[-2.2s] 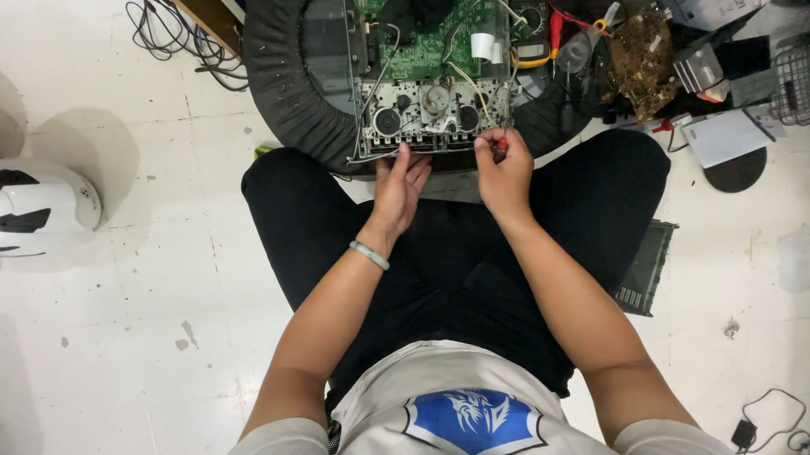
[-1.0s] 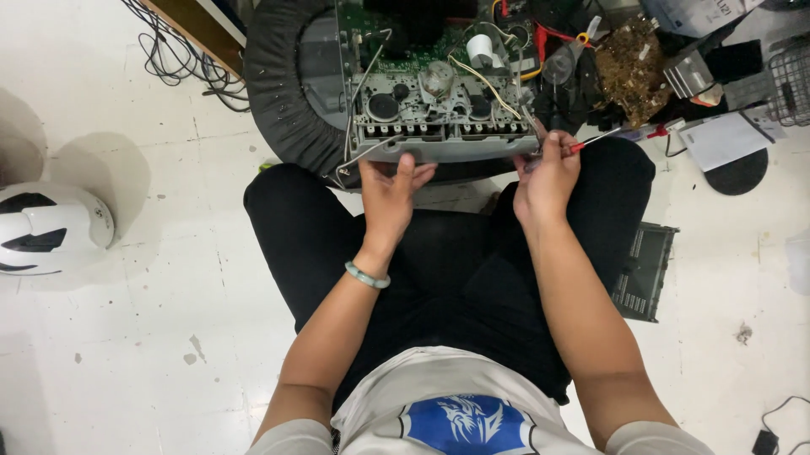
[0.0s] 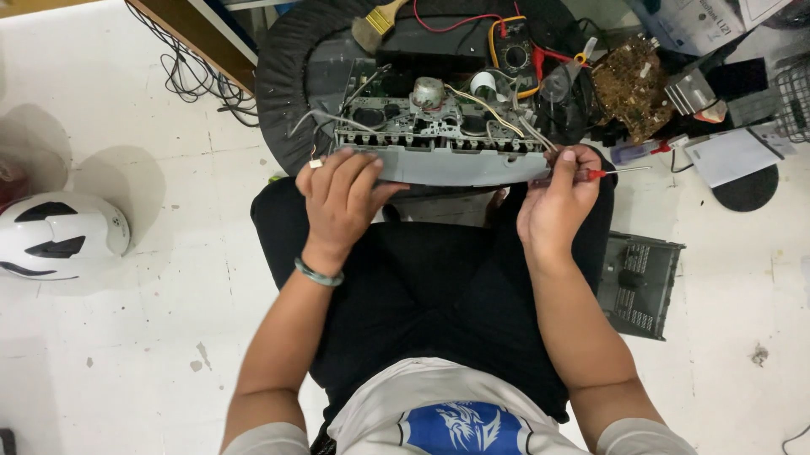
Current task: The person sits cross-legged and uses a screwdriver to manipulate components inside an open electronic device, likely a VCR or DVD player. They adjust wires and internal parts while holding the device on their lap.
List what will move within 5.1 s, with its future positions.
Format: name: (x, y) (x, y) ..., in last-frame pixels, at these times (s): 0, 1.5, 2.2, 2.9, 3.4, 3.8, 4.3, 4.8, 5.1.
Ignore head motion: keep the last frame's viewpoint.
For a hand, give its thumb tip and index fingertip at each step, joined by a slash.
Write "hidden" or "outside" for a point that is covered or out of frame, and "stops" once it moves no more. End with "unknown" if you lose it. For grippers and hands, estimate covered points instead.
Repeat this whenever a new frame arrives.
open grey cassette deck panel with circuit board: (440, 124) (442, 143) (455, 137) (446, 134) (451, 133) (457, 130) (476, 97) (461, 124) (467, 103)
screwdriver with red collar and dark handle: (595, 174) (598, 185) (597, 166) (550, 178) (525, 152) (576, 106) (655, 36) (553, 227) (410, 198)
left hand: (403, 184)/(380, 162) (405, 183)/(440, 162) (424, 178)/(458, 153) (421, 182)/(459, 141) (449, 152)/(498, 139) (440, 152)/(511, 147) (426, 133)/(472, 12) (411, 152)/(462, 69) (421, 131)/(478, 41)
right hand: (573, 155)/(572, 158) (573, 162)/(571, 164) (576, 148)/(573, 152) (536, 136)/(535, 141) (504, 138)/(504, 136) (596, 93)/(593, 98) (614, 10)/(617, 27) (561, 182)/(561, 185) (414, 193)/(411, 192)

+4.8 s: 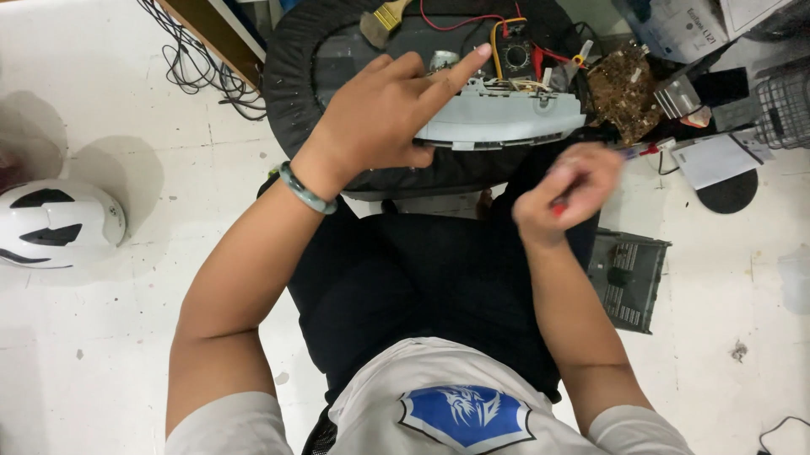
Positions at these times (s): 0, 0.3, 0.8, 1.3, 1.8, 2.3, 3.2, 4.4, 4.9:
open grey cassette deck panel with circuit board: (475, 111) (480, 92) (482, 67) (476, 57) (479, 80) (465, 153) (460, 153) (448, 150) (459, 181)
screwdriver with red collar and dark handle: (559, 209) (415, 188) (400, 189) (456, 205) (616, 131) (596, 139) (568, 151) (557, 152) (578, 182)
slim screwdriver with purple translucent handle: (411, 155) (411, 155) (404, 144) (433, 172) (564, 120) (506, 82) (478, 55) stops
left hand: (423, 139)/(480, 57) (433, 120)/(494, 32) (442, 93)/outside (427, 70)/outside (431, 114)/(464, 20) (445, 214)/(434, 192) (434, 214)/(436, 212) (417, 216)/(360, 185) (438, 258)/(381, 242)
right hand: (568, 165)/(567, 169) (419, 184)/(416, 182) (414, 181)/(395, 168) (448, 202)/(445, 203) (582, 124)/(582, 127) (509, 94)/(508, 88) (541, 147)/(538, 148) (535, 144)/(532, 144) (553, 170)/(549, 169)

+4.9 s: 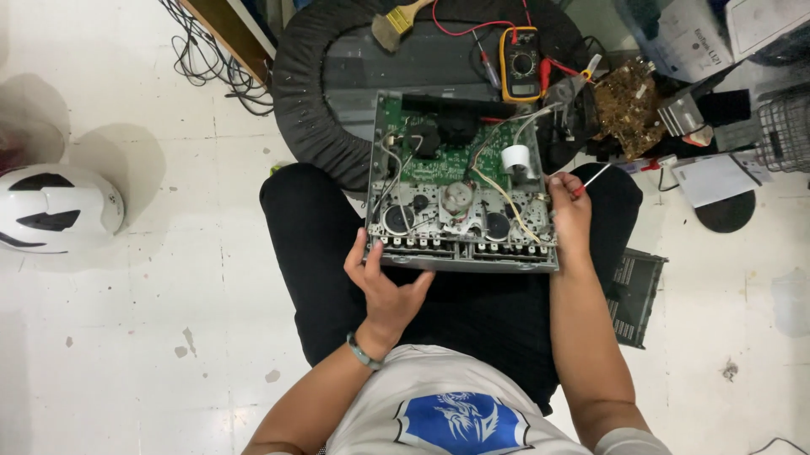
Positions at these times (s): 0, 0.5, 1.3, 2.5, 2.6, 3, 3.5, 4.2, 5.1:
open grey cassette deck panel with circuit board: (461, 185) (452, 193) (458, 169) (449, 169) (448, 166) (450, 168) stops
screwdriver with red collar and dark handle: (578, 191) (558, 177) (564, 152) (516, 167) (501, 167) (491, 166) (476, 147) (486, 153) (503, 141)
left hand: (436, 260)/(380, 241) (424, 256)/(359, 225) (447, 209)/(364, 156) (429, 214)/(447, 148) (426, 211)/(445, 146) (430, 211)/(449, 149) (438, 206)/(453, 144) (450, 199)/(455, 152) (449, 179)/(458, 155)
right hand: (554, 178)/(550, 177) (533, 175)/(529, 175) (547, 170)/(542, 150) (492, 161)/(487, 160) (479, 162)/(482, 161) (479, 165)/(484, 162) (480, 159)/(496, 158) (487, 166)/(497, 164) (494, 175)/(501, 170)

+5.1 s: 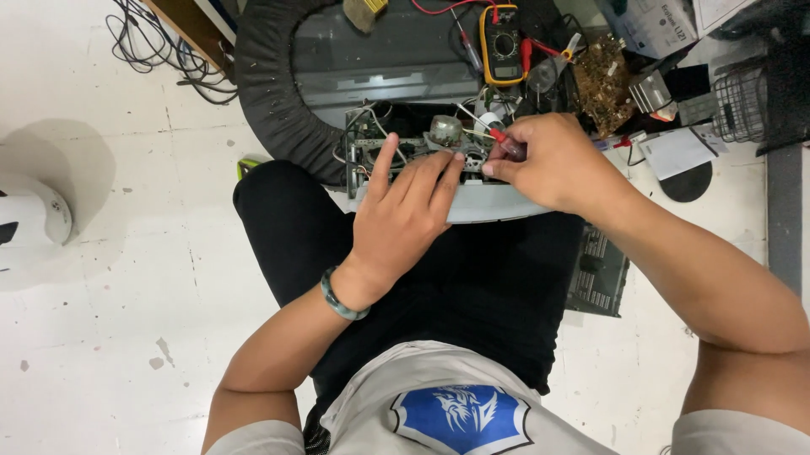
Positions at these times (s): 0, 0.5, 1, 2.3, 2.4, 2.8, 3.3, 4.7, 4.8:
screwdriver with red collar and dark handle: (497, 135) (493, 138) (494, 137) (489, 146) (485, 148) (494, 142) (491, 150) (482, 160) (480, 160)

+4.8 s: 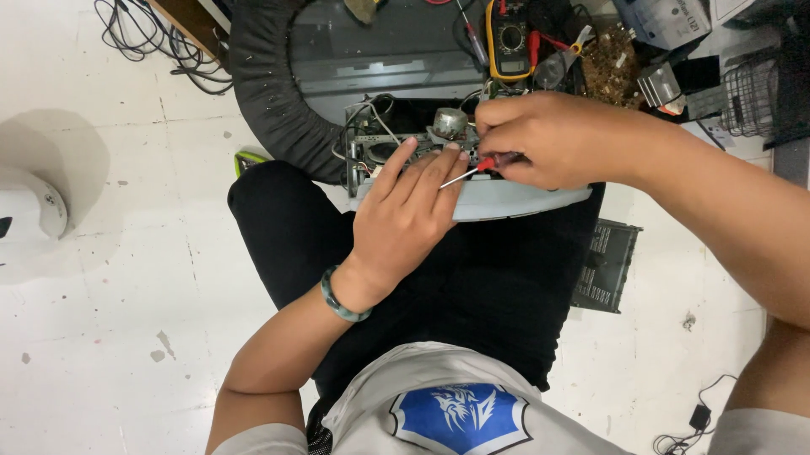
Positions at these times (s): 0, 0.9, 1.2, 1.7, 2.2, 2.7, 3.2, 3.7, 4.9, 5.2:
screwdriver with red collar and dark handle: (487, 164) (489, 163) (487, 140) (481, 131) (485, 132) (490, 124) (541, 135) (535, 179) (516, 182) (509, 189)
left hand: (455, 180)/(463, 152) (455, 161)/(462, 160) (447, 171)/(463, 155) (451, 168)/(465, 157) (456, 164)/(463, 158) (451, 165)/(465, 158) (449, 166)/(461, 157) (446, 176)/(463, 160) stops
right hand: (498, 163)/(495, 160) (503, 161)/(498, 156) (489, 158)/(502, 148) (486, 158)/(505, 153) (492, 159)/(518, 154) (493, 162)/(492, 147) (560, 154)/(578, 145) (569, 190)/(556, 192) (579, 204)/(533, 192) (495, 224)/(539, 204)

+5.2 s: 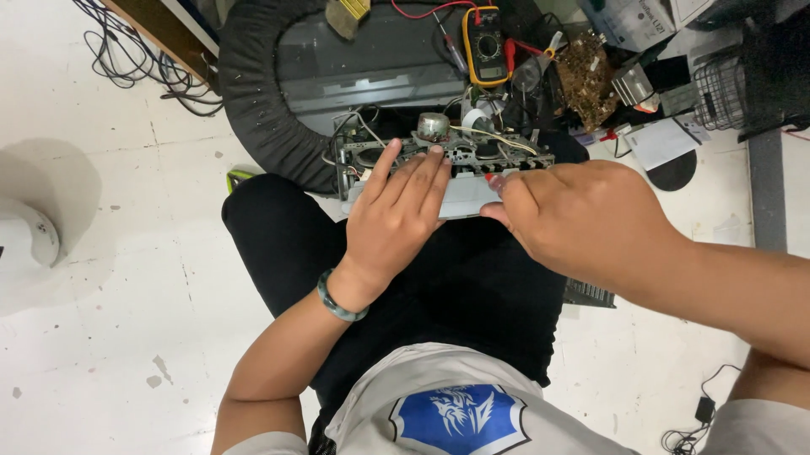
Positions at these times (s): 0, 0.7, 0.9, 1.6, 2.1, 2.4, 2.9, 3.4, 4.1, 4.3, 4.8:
open grey cassette deck panel with circuit board: (444, 164) (444, 165) (445, 167) (452, 172) (446, 174) (448, 177) (447, 177) (451, 178) stops
screwdriver with red collar and dark handle: (494, 181) (500, 183) (499, 181) (519, 194) (507, 197) (509, 205) (512, 201) (519, 226) (542, 218) (531, 222) (525, 221)
left hand: (431, 171)/(447, 163) (432, 172)/(447, 162) (434, 176)/(448, 165) (449, 183)/(457, 181) (449, 190)/(453, 189) (453, 196)/(458, 193) (454, 195)/(457, 197) (462, 199)/(463, 203) (464, 199)/(466, 206) (470, 207)/(473, 208) (471, 208)/(472, 203)
right hand: (483, 215)/(523, 193) (512, 201)/(561, 211) (538, 199)/(534, 194) (532, 211)/(577, 229) (549, 222)/(546, 220) (516, 228)/(565, 226) (565, 221)/(534, 209) (522, 258)/(541, 241) (563, 245)/(567, 229) (548, 245)/(552, 232) (534, 245)/(542, 230)

